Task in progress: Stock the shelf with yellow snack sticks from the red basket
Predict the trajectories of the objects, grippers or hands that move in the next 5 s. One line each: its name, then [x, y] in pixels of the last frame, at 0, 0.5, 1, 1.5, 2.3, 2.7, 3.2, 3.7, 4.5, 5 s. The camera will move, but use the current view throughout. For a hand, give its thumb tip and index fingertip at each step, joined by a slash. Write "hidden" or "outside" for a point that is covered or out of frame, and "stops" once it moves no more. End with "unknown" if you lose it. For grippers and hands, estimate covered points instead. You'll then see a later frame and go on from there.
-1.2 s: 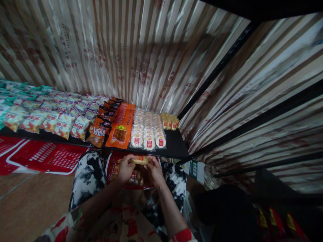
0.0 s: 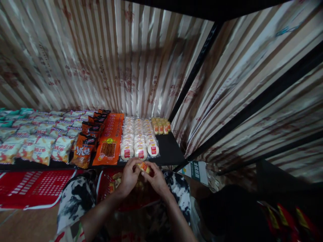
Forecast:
yellow snack stick packet: [144, 167] [158, 162] [168, 151] [171, 142] [173, 133] [172, 130] [171, 129] stops
left hand: [137, 167]/[142, 164] [151, 162]/[158, 156] [164, 154]/[169, 146] [172, 146]/[173, 142] [168, 137]/[170, 133] [165, 138]/[168, 134] [165, 137]/[168, 134] [166, 137]/[168, 134] stops
right hand: [143, 173]/[143, 165] [155, 164]/[155, 158] [166, 154]/[166, 148] [170, 144]/[171, 142] [172, 135]/[174, 133] [172, 133]/[172, 132] [172, 133]/[172, 131] [171, 133]/[170, 131] [170, 134]/[169, 131] [169, 134]/[168, 130]

